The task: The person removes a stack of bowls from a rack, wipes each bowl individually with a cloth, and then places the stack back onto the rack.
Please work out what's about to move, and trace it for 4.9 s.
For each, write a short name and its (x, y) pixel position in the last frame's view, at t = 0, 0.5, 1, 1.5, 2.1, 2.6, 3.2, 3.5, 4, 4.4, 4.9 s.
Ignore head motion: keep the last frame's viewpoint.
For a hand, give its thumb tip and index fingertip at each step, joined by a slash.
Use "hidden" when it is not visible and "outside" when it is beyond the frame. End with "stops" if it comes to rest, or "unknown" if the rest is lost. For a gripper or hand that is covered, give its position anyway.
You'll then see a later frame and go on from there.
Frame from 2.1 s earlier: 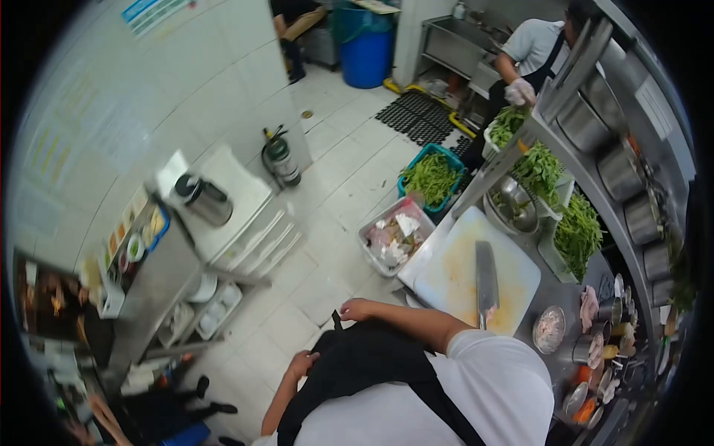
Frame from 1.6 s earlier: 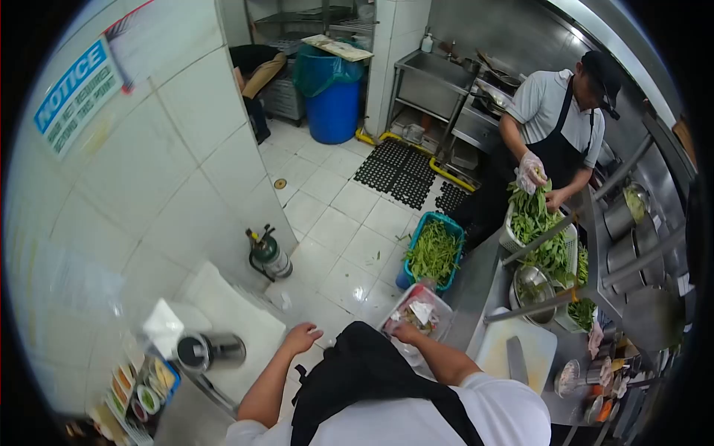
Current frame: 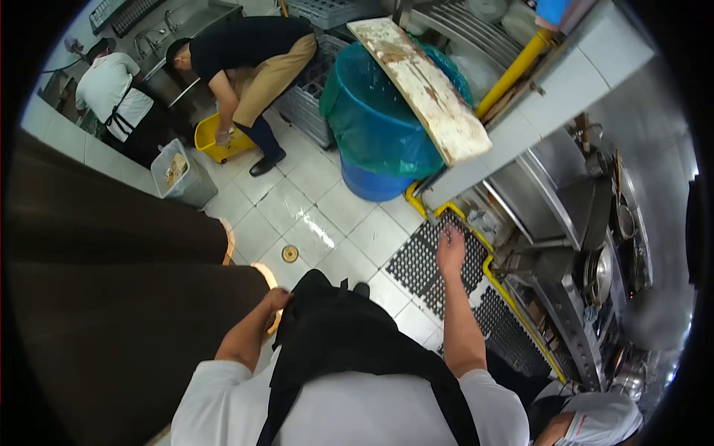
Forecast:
left hand: (293, 296)/(289, 297) (276, 187)/(274, 190) (305, 77)/(304, 80) (351, 33)/(351, 34) (402, 36)/(403, 32) (412, 41)/(413, 38) (415, 43)/(416, 39) (416, 44)/(418, 40) (418, 44)/(420, 40) (419, 44)/(420, 39) (410, 39)/(411, 33)
right hand: (440, 237)/(444, 228) (416, 112)/(427, 102) (407, 23)/(419, 15) outside outside outside outside/(425, 2) outside/(427, 3) outside/(428, 4) outside/(426, 5) outside

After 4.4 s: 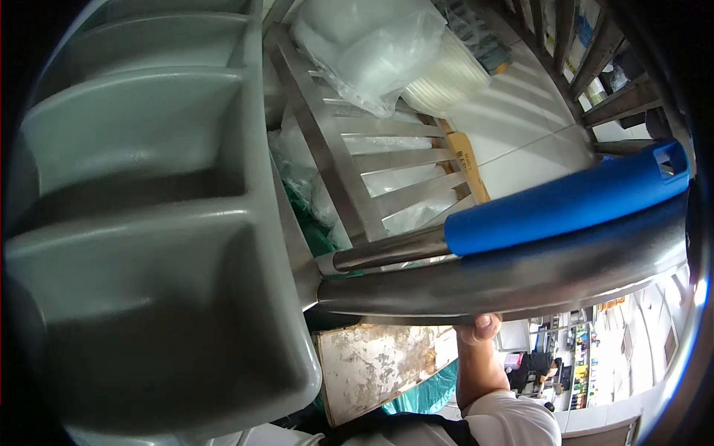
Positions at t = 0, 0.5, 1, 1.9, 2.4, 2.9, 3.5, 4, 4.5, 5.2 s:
stack of white square bowls: hidden hidden (172, 311) (184, 284) (179, 285) (169, 301) (161, 302) (165, 313) (178, 404) (440, 412)
left hand: (203, 184)/(187, 167) (204, 209)/(182, 188) (225, 258)/(188, 237) (143, 274)/(132, 285) (132, 273)/(132, 283) (131, 306)/(144, 293) (129, 300)/(137, 287) (138, 311)/(142, 295) (134, 409)/(119, 382) (427, 430)/(413, 410)
right hand: (484, 318)/(473, 280) (481, 314)/(467, 284) (446, 418)/(473, 384) (219, 226)/(217, 228) (215, 231)/(199, 237) (204, 245)/(190, 253) (195, 253)/(181, 264) (191, 259)/(176, 274) (202, 335)/(179, 350) (463, 347)/(436, 358)

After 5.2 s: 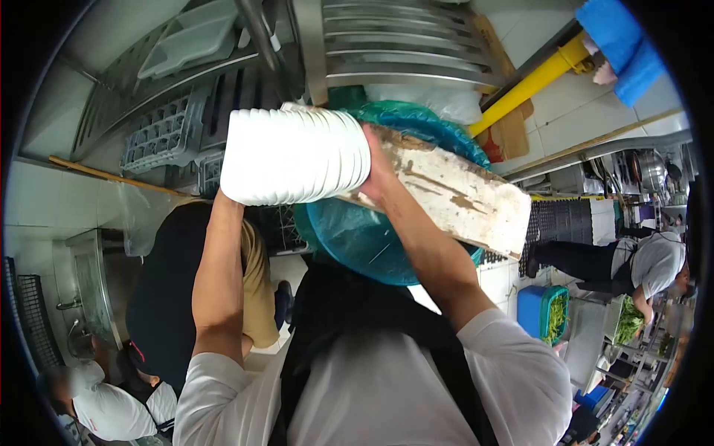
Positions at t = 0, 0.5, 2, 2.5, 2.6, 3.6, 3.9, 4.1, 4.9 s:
stack of white square bowls: (295, 156) (360, 147) (378, 154) (376, 148) stops
gray cloth: hidden hidden hidden hidden hidden (547, 165) (449, 125) (397, 126) (510, 225)
white square bowl: hidden hidden (379, 137) (369, 124) stops
left hand: (255, 132)/(263, 116) (364, 119)/(341, 116) (335, 97)/(363, 107) (318, 87)/(305, 70) (301, 15)/outside (504, 224)/(516, 188) (376, 194)/(327, 106) (388, 191)/(336, 103) (384, 187)/(380, 153)
right hand: (364, 119)/(334, 121) (402, 149)/(390, 158) (425, 137)/(430, 108) (458, 145)/(442, 128) (470, 151)/(455, 130) (584, 206)/(564, 150) (461, 133)/(462, 98) (370, 145)/(390, 83) (540, 218)/(525, 187)

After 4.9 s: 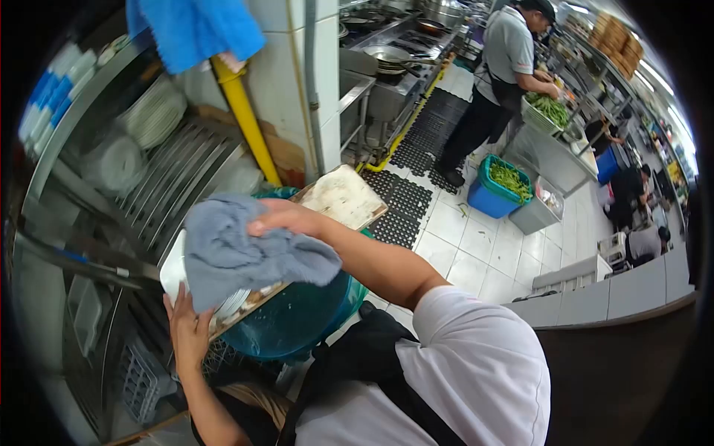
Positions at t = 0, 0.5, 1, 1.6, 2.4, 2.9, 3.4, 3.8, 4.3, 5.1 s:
gray cloth: (245, 254) (352, 215) (293, 289) (293, 281) (251, 194) (371, 258) (304, 275) (173, 283) (171, 301) (172, 311)
white square bowl: (175, 268) (175, 268) (186, 273) (187, 272) (271, 279) (284, 230) (297, 234) stops
left hand: (209, 305)/(193, 289) (200, 307)/(201, 295) (196, 313)/(196, 298) (206, 305)/(203, 294) (288, 303)/(289, 286) (311, 248)/(305, 234) (270, 292)/(230, 283) (215, 300)/(160, 311) (215, 302)/(162, 309) (215, 299)/(191, 299)
right hand: (249, 227)/(231, 223) (386, 182)/(354, 180) (306, 257)/(287, 264) (304, 246)/(284, 257) (275, 235)/(271, 200) (380, 258)/(363, 258) (357, 266)/(326, 248) (180, 297)/(162, 268) (166, 296)/(170, 286) (186, 304)/(173, 293)

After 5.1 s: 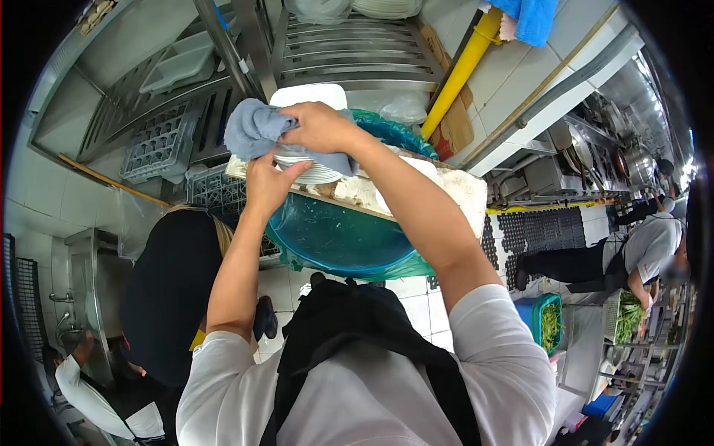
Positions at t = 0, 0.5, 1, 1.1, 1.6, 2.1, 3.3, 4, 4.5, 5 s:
gray cloth: (262, 130) (405, 112) (321, 144) (347, 134) (414, 249) (483, 265) (300, 140) (445, 224) (445, 177) (418, 228)
white square bowl: (312, 96) (310, 123) (365, 138) (375, 141) (421, 157) (410, 180) (402, 182) stops
white square bowl: hidden hidden hidden hidden (307, 116) (307, 116) (307, 116) (318, 121) (324, 115) (395, 152)
left hand: (308, 160)/(287, 139) (293, 163)/(298, 147) (299, 184)/(302, 158) (339, 192)/(339, 166) (410, 190)/(413, 179) (408, 213)/(412, 195) (316, 157)/(277, 120) (303, 156)/(313, 145) (329, 158)/(325, 150) (375, 200)/(390, 163)
right hand: (281, 138)/(279, 119) (428, 105)/(415, 96) (342, 189)/(366, 131) (357, 170)/(378, 110) (431, 253)/(419, 240) (495, 272)/(486, 265) (295, 145)/(291, 134) (469, 226)/(450, 209) (441, 209)/(442, 172) (437, 169)/(413, 157)

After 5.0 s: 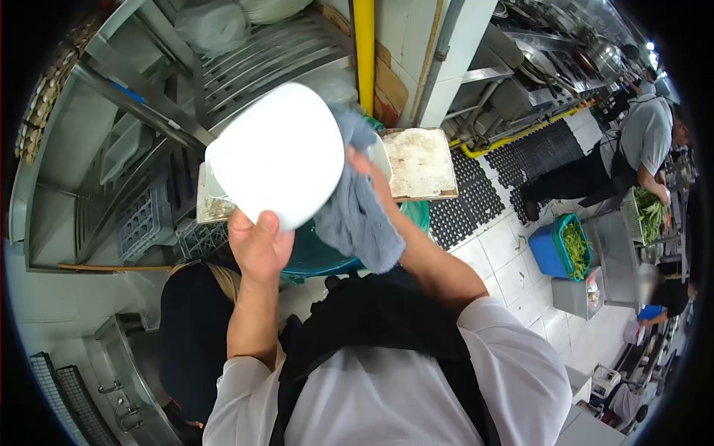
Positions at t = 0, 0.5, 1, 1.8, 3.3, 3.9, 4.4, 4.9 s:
gray cloth: (357, 212) (454, 213) (361, 161) (255, 181) (367, 184) (454, 231) (361, 169) (253, 168)
white square bowl: (277, 156) (356, 158) (338, 181) (338, 181) hidden hidden hidden hidden
white square bowl: hidden (232, 152) (232, 152) (232, 152) (298, 168) (354, 154) (346, 179) (346, 179)
left hand: (265, 213)/(275, 170) (364, 191)/(367, 178) (342, 201)/(329, 168) (244, 185)/(186, 178) (284, 223)/(293, 189) (368, 185)/(369, 172) (346, 195)/(336, 169) (244, 190)/(197, 178)
right hand: (350, 145)/(324, 144) (472, 215)/(461, 207) (376, 184)/(370, 158) (240, 192)/(245, 165) (348, 126)/(327, 128) (459, 225)/(448, 218) (372, 193)/(364, 168) (218, 179)/(224, 138)

